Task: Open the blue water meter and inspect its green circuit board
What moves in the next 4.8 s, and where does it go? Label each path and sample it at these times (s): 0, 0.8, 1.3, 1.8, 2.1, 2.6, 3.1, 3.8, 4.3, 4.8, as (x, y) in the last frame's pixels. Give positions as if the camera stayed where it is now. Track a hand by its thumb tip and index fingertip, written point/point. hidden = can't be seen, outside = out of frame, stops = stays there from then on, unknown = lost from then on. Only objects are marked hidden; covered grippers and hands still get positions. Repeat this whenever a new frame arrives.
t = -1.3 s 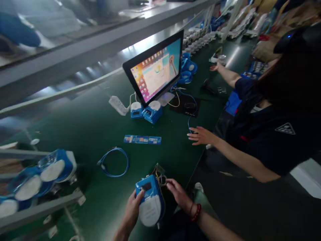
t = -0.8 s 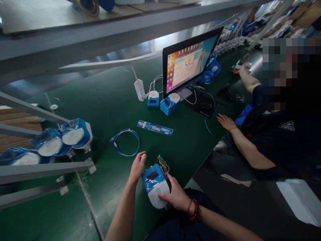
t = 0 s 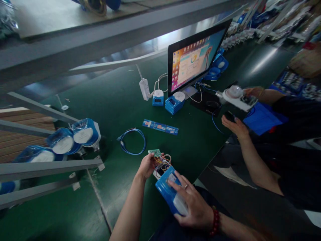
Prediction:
blue water meter cover with white lid: (173, 191) (180, 153) (180, 152) (180, 159) (179, 156) (184, 155) (182, 155) (180, 155) (181, 159) (180, 158)
green circuit board: (154, 154) (160, 149) (162, 149) (164, 150) (161, 152) (164, 153) (169, 156) stops
left hand: (157, 150)/(162, 153) (160, 156)/(156, 158) (164, 153)/(159, 153) (166, 153)/(159, 150) (163, 155)/(157, 153) (164, 157)/(158, 154) (168, 160)/(163, 157) stops
right hand: (178, 212)/(172, 180) (189, 150)/(180, 146) (178, 165)/(178, 148) (184, 153)/(185, 154) (182, 155)/(184, 153) (189, 156)/(187, 151) (188, 152)/(184, 151) (186, 156)/(183, 151) (186, 156)/(181, 152) (187, 153)/(182, 150)

